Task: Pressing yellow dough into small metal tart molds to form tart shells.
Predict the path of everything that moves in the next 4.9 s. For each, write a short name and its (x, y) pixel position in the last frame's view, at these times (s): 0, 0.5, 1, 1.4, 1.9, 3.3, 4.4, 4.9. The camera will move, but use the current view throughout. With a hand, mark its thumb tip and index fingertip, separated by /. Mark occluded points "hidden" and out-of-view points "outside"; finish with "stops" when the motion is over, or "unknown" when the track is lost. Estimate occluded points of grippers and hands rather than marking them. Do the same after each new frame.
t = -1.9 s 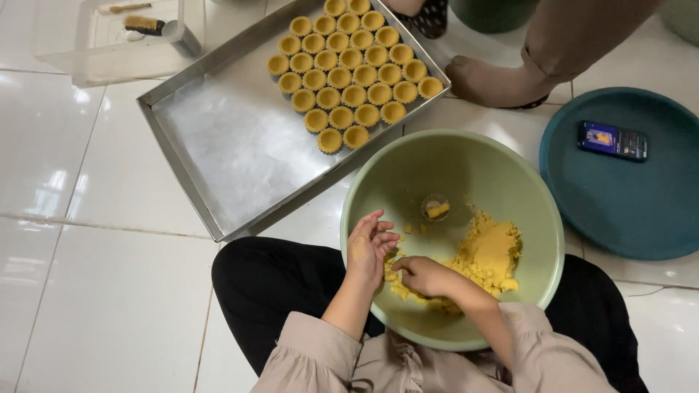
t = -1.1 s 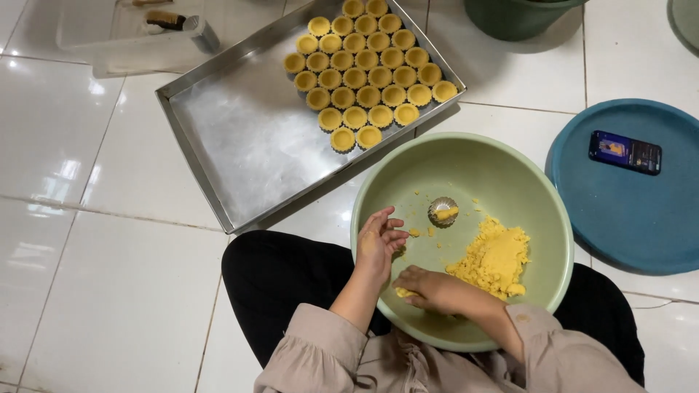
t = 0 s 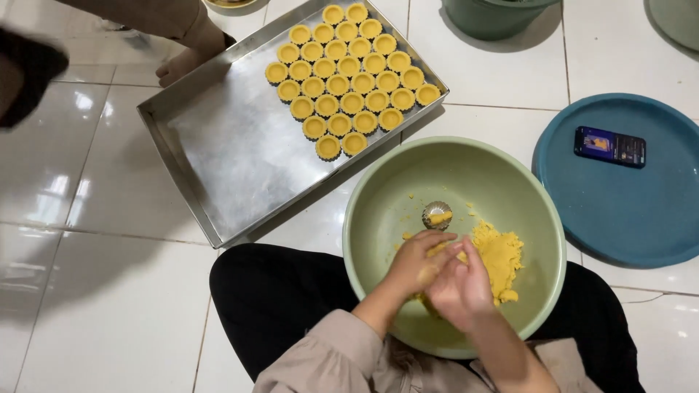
lump of yellow dough: (446, 252) (435, 265) (422, 267) (397, 223) (415, 261) (395, 254) (401, 256) (401, 256)
stack of fluted metal tart molds: hidden hidden hidden hidden hidden (448, 233) (453, 208) (457, 194)
left hand: (448, 237)/(452, 233) (388, 227)/(391, 233) (426, 263)/(425, 244) (400, 214)/(395, 204) (409, 246)/(400, 241) (389, 245)/(386, 229) (391, 246)/(389, 234) (392, 247)/(391, 235)
right hand: (461, 246)/(431, 241) (417, 258)/(420, 252) (418, 283)/(418, 257) (523, 253)/(521, 242) (484, 217)/(499, 190) (448, 250)/(442, 207) (450, 205)/(459, 181) (448, 211)/(459, 187)

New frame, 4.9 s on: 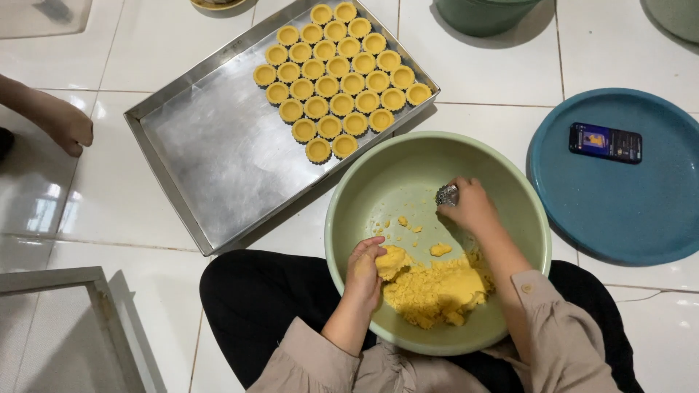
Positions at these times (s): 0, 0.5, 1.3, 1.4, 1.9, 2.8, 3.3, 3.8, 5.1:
lump of yellow dough: (391, 262) (391, 263) (427, 279) (417, 271) (423, 271) (399, 287) hidden hidden hidden
stack of fluted metal tart molds: (448, 196) (449, 197) (449, 201) (449, 201) (449, 201) (449, 201) (445, 206) (477, 202) (477, 202)
left hand: (381, 254)/(381, 241) (381, 254)/(382, 241) (417, 260)/(401, 226) (425, 272)/(414, 247) (400, 247)/(413, 254) (375, 248)/(405, 227) (395, 253)/(390, 243) (330, 156)/(334, 145) (381, 70)/(378, 69)
right hand: (439, 214)/(450, 190) (434, 211)/(449, 186) (413, 288)/(419, 275) (412, 292)/(423, 264) (422, 280)/(422, 263) (411, 287)/(403, 242) (453, 192)/(468, 206) (493, 213)/(504, 223) (493, 202)/(496, 207)

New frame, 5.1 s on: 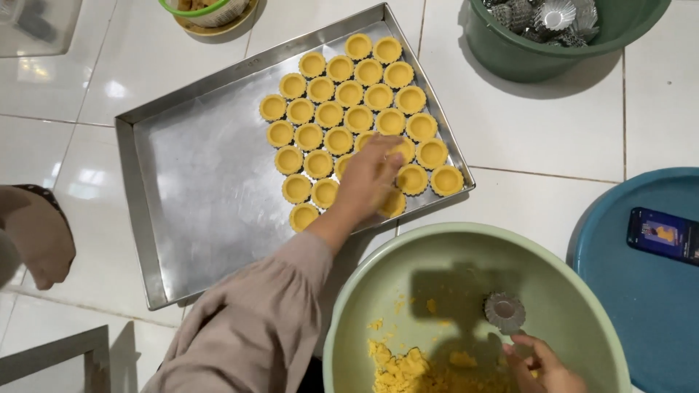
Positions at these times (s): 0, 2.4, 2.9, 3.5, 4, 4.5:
stack of fluted metal tart molds: (505, 311) (505, 311) (505, 311) (505, 311) (505, 311) (466, 300)
left hand: (401, 153)/(404, 141) (443, 123)/(413, 95) (414, 99)/(389, 72) (248, 201)/(250, 197) (295, 295)/(310, 267) outside/(362, 367)

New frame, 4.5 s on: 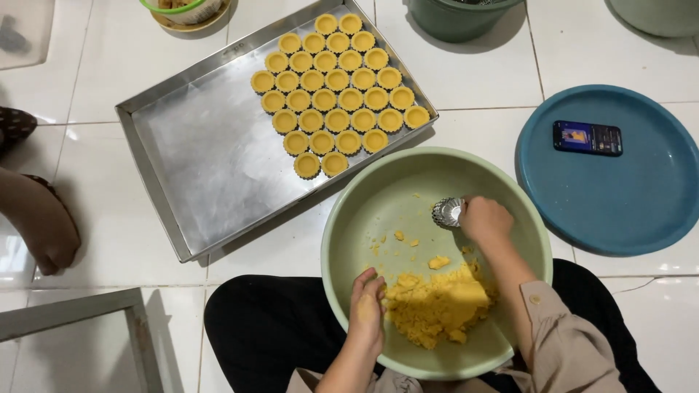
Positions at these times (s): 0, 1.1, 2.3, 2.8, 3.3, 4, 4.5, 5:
lump of yellow dough: hidden hidden hidden (450, 284) (413, 283) (409, 286) (417, 291) (420, 296)
single fluted metal tart mold: hidden (443, 278) (442, 275) (405, 280) (412, 281) (410, 289) (417, 294) (420, 299)
left hand: (380, 283)/(377, 270) (292, 233)/(283, 244) (291, 211)/(304, 230) (401, 291)/(409, 260) (422, 291)/(413, 260) (405, 288)/(404, 276) (416, 294)/(405, 287) (415, 296)/(417, 275)
right hand: (467, 205)/(466, 215) (450, 272)/(450, 266) (448, 266)/(449, 261) (447, 288)/(438, 267) (427, 298)/(416, 272) (421, 286)/(415, 273) (424, 293)/(419, 277) (429, 299)/(420, 283)

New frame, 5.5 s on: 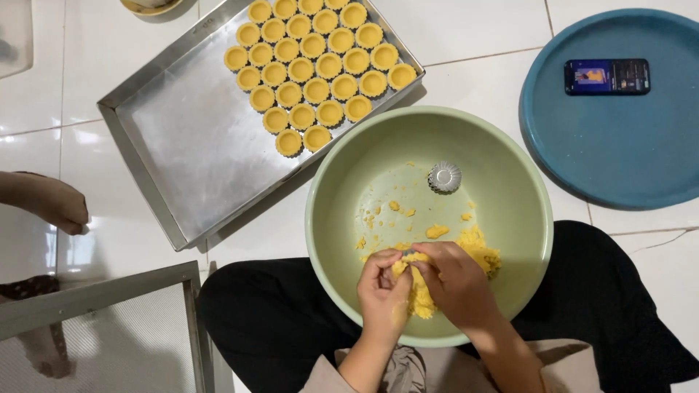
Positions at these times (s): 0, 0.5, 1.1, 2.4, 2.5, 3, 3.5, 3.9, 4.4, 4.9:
lump of yellow dough: (411, 265) (417, 259) (423, 262) (419, 247) (421, 248) (422, 255) (398, 253) (389, 254) (397, 258) (412, 256)
single fluted metal tart mold: (411, 266) (417, 265) (423, 266) (419, 250) (421, 252) (422, 259) (399, 256) (389, 256) (397, 259) (412, 257)
left hand: (406, 268)/(400, 261) (415, 261)/(412, 246) (420, 263)/(419, 248) (411, 254)/(419, 233) (414, 253)/(422, 233) (413, 259)/(427, 243) (396, 255)/(399, 231) (403, 252)/(399, 248) (410, 254)/(407, 246) (422, 261)/(422, 243)
right hand: (419, 262)/(417, 248) (429, 260)/(434, 242) (431, 258)/(430, 248) (426, 246)/(423, 232) (428, 248)/(425, 236) (422, 255)/(421, 245) (410, 250)/(419, 212) (414, 317)/(404, 238) (412, 327)/(415, 238) (415, 371)/(406, 306)

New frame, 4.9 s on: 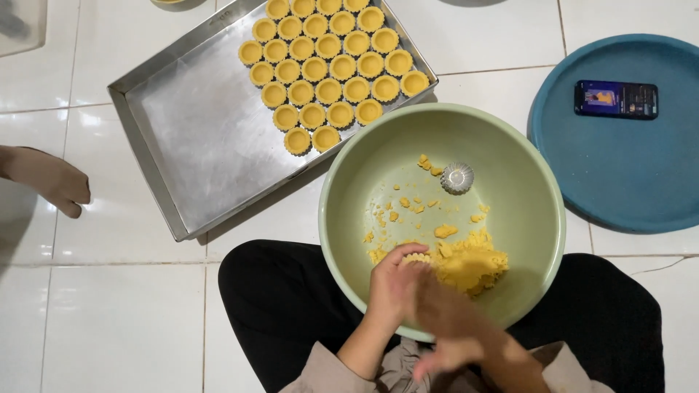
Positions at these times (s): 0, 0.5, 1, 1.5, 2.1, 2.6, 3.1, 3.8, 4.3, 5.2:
left hand: (426, 267)/(427, 250) (432, 263)/(434, 246) (430, 264)/(432, 252) (431, 270)/(430, 257) (420, 266)/(418, 257) (426, 268)/(426, 254) (427, 263)/(424, 244) (431, 267)/(428, 247) (419, 257)/(417, 249) (414, 254)/(409, 242)
right hand: (414, 376)/(408, 311) (412, 387)/(382, 318) (409, 382)/(379, 316) (406, 375)/(401, 296) (425, 330)/(418, 249) (416, 369)/(407, 293) (410, 382)/(380, 321) (413, 382)/(388, 317) (409, 386)/(382, 332) (413, 374)/(394, 308)

